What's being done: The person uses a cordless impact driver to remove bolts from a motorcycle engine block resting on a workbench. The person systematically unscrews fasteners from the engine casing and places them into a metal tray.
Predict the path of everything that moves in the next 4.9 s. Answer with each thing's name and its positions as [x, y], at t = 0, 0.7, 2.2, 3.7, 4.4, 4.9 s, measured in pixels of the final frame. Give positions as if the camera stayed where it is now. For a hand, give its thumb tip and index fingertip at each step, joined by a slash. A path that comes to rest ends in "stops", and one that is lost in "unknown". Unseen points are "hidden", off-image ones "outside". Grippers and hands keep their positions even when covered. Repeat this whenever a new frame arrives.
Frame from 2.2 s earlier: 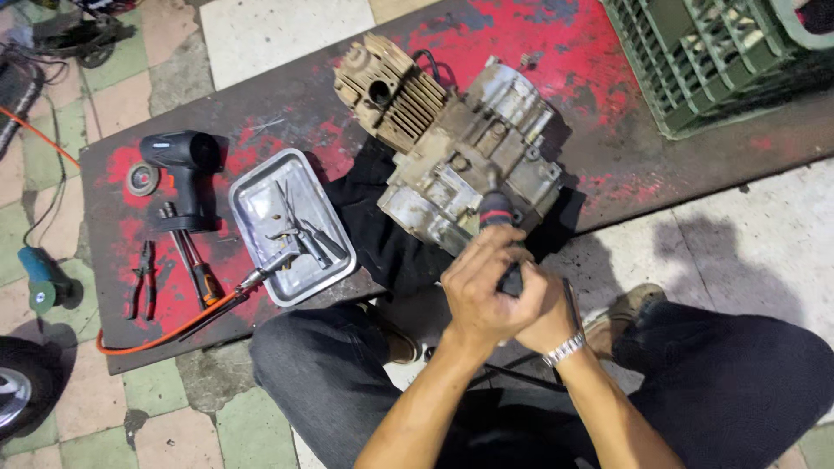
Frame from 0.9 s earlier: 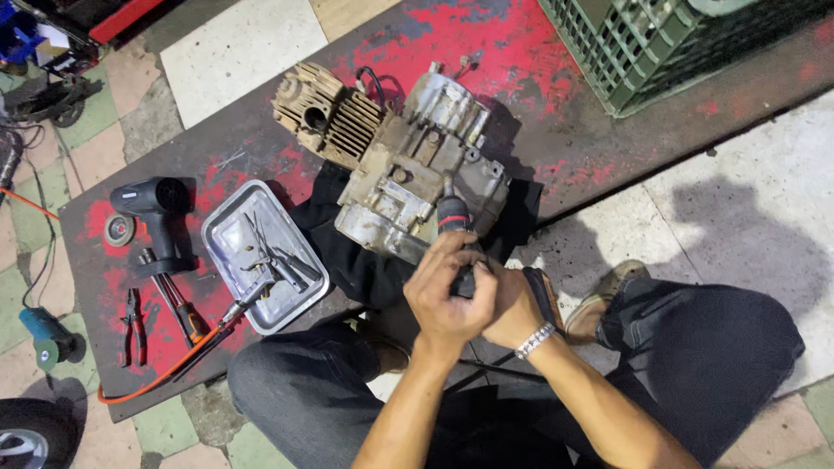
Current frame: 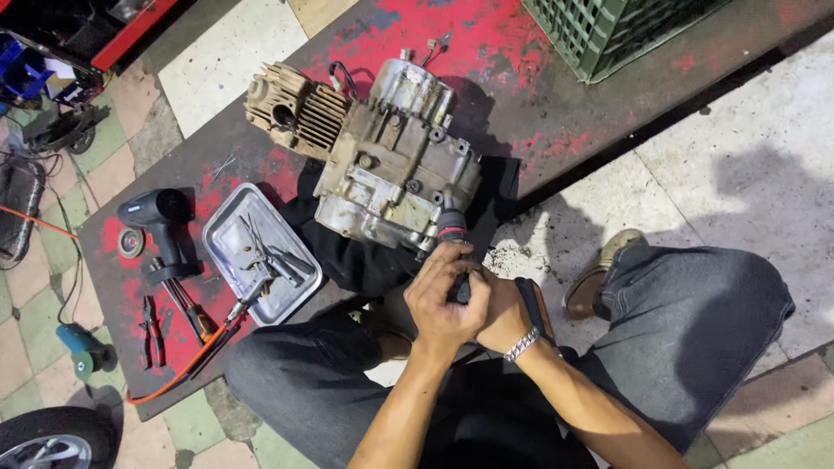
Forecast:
black cordless drill with red ring and orange battery: [453, 250] [491, 272] [478, 251] [473, 242] [468, 231] [463, 229]
left hand: [477, 271]/[474, 263] [511, 283]/[460, 254] [495, 260]/[478, 249] [489, 252]/[469, 238] [485, 245]/[465, 229] [480, 238]/[462, 226]
right hand: [458, 302]/[462, 271] [530, 294]/[523, 257] [513, 279]/[502, 240] [499, 266]/[490, 235] [495, 256]/[490, 231] [497, 252]/[489, 227]

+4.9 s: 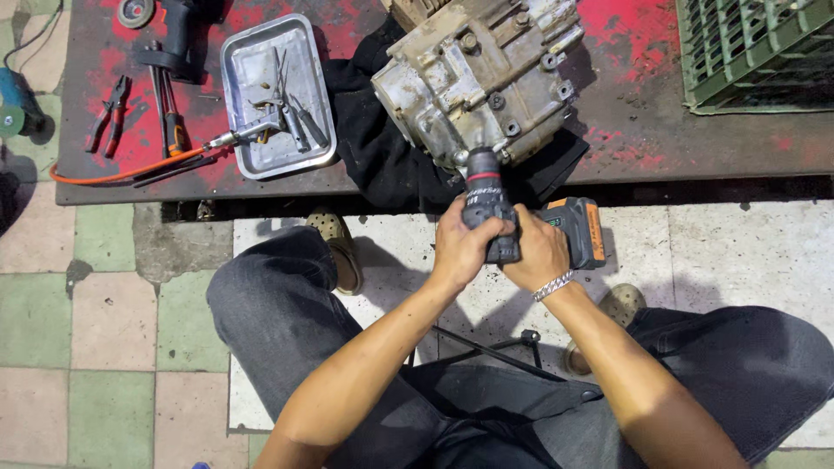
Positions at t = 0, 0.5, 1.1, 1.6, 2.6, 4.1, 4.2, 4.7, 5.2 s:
right hand: [505, 245]/[512, 217] [495, 244]/[504, 218] [490, 244]/[500, 222] [485, 239]/[497, 218] [486, 229]/[502, 210] [499, 245]/[512, 208] [495, 243]/[511, 214] [496, 234]/[507, 210] [497, 235]/[503, 210]

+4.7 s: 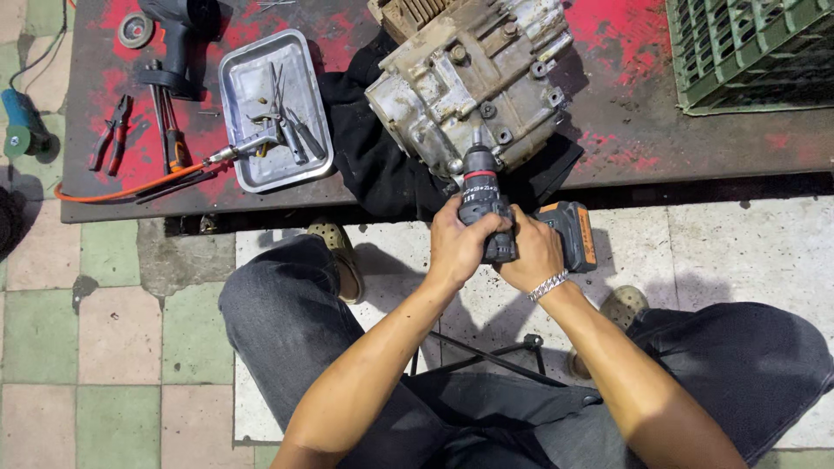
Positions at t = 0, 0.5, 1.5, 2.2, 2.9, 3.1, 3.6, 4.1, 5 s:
black cordless drill with red ring and orange battery: [485, 203] [477, 208] [488, 243] [488, 234] [474, 214] [461, 207] [452, 207] [454, 193] [469, 218]
left hand: [500, 220]/[486, 204] [494, 225]/[479, 205] [506, 260]/[490, 242] [501, 251]/[490, 234] [486, 229]/[479, 218] [470, 227]/[460, 211] [460, 228]/[445, 209] [458, 215]/[448, 192] [482, 238]/[455, 221]
right hand: [494, 245]/[504, 220] [495, 245]/[500, 220] [504, 276]/[511, 236] [496, 269]/[506, 248] [477, 256]/[488, 237] [456, 253]/[470, 233] [432, 243]/[450, 227] [430, 229]/[449, 212] [458, 255]/[469, 241]

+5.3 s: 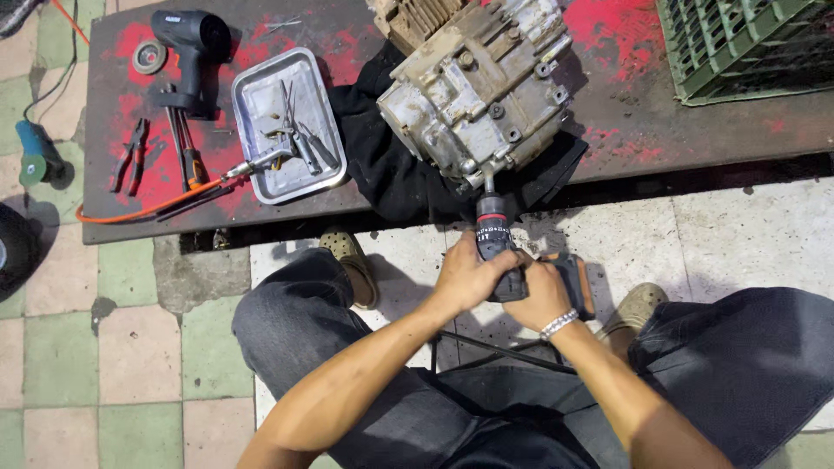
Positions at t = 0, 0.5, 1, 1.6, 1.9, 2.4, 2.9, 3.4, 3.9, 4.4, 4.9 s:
black cordless drill with red ring and orange battery: [495, 245] [491, 250] [481, 241] [478, 232] [479, 234] [472, 233] [472, 234] [466, 228] [462, 245] [456, 234] [454, 230]
left hand: [516, 257]/[486, 246] [511, 266]/[485, 251] [497, 256]/[473, 245] [493, 245]/[468, 234] [497, 248]/[468, 235] [489, 246]/[465, 237] [488, 244]/[465, 235] [481, 240]/[458, 229] [479, 255]/[456, 248] [470, 241]/[449, 238] [469, 240]/[446, 232]
right hand: [500, 285]/[505, 269] [497, 284]/[506, 268] [485, 280]/[496, 260] [480, 271]/[489, 250] [483, 275]/[489, 257] [484, 276]/[488, 255] [485, 275]/[487, 252] [476, 268]/[480, 239] [473, 281]/[476, 258] [462, 272]/[466, 244] [465, 267]/[472, 248]

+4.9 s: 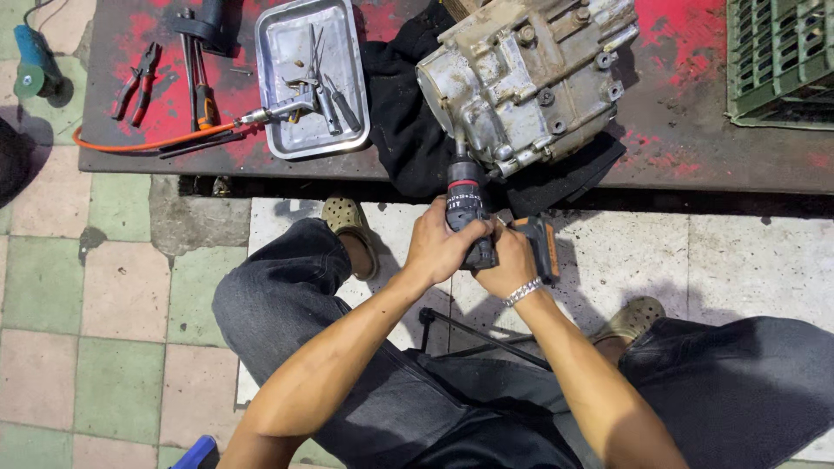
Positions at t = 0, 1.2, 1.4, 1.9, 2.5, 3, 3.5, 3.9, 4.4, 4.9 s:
black cordless drill with red ring and orange battery: [468, 212] [506, 234] [512, 250] [518, 242] [517, 239] [527, 238] [534, 229] stops
left hand: [486, 226]/[460, 213] [525, 260]/[497, 239] [532, 267]/[500, 248] [537, 261]/[504, 244] [540, 253]/[511, 235] [548, 255]/[517, 239] [555, 247]/[522, 231] [554, 250]/[522, 233] stops
right hand: [472, 252]/[482, 233] [505, 274]/[514, 260] [505, 289]/[516, 280] [508, 280]/[518, 265] [512, 281]/[522, 261] [517, 275]/[526, 262] [519, 266]/[533, 248] stops

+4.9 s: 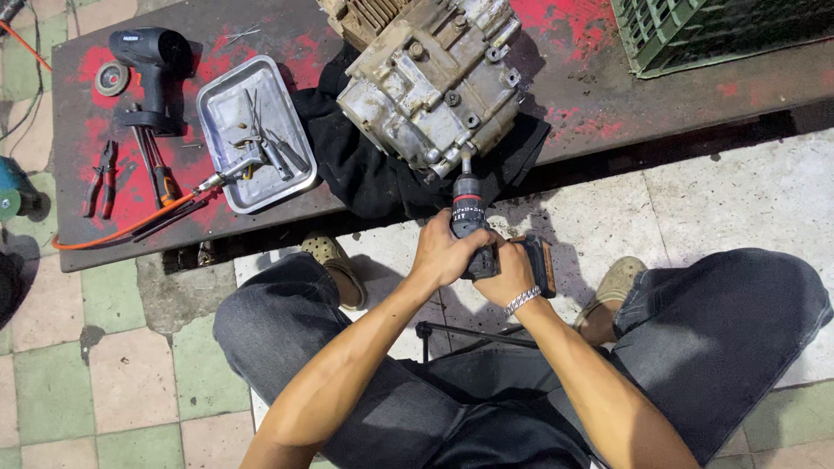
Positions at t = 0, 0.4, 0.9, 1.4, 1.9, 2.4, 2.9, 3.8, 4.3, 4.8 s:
black cordless drill with red ring and orange battery: [470, 224] [482, 232] [513, 230] [524, 206] [515, 214] stops
left hand: [487, 237]/[463, 227] [497, 231]/[489, 240] [535, 231]/[517, 235] [546, 202]/[528, 211] [537, 208]/[521, 214] [531, 209]/[517, 218] stops
right hand: [472, 263]/[479, 242] [493, 267]/[498, 256] [532, 262]/[536, 238] [544, 234]/[542, 216] [540, 246]/[534, 221] stops

